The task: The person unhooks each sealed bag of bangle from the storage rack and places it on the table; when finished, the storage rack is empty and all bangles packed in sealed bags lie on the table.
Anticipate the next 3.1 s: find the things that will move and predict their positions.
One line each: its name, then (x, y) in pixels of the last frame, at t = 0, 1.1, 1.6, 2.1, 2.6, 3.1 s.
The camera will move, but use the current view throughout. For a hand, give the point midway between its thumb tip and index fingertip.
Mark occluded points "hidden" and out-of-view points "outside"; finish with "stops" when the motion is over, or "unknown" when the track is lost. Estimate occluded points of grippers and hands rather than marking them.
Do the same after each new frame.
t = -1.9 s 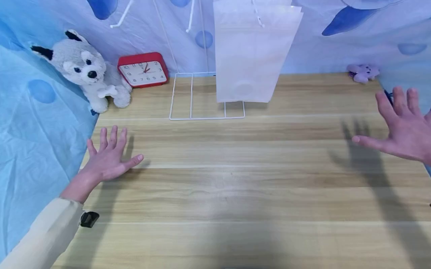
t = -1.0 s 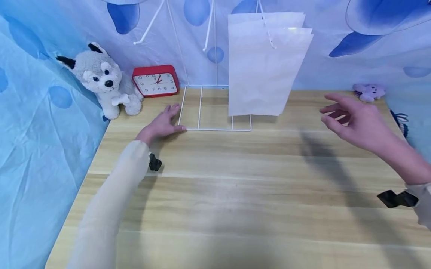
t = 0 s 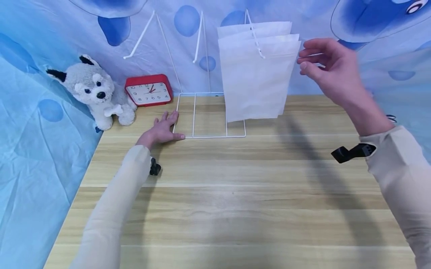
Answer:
white sealed bangle bag: (257, 78) (258, 77) (257, 85) (255, 80) (258, 90) (264, 94)
right hand: (300, 54) (286, 54) (274, 51) (269, 50) (272, 55) (284, 56)

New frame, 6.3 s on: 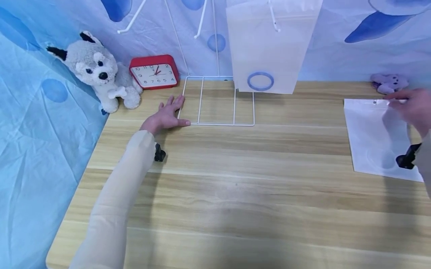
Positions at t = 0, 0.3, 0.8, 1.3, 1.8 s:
right hand: (392, 101) (386, 106) (385, 107) (375, 84) (337, 33)

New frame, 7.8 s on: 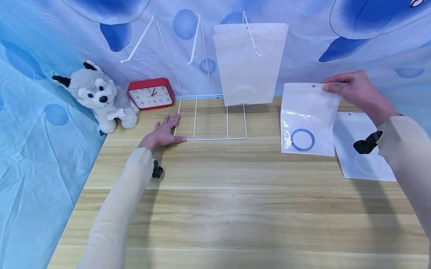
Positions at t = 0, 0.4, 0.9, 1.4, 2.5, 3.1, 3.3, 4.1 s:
sealed bag with blue bangle: (310, 118) (306, 118) (302, 120) hidden (300, 124) stops
right hand: (320, 83) (314, 84) (308, 90) unknown

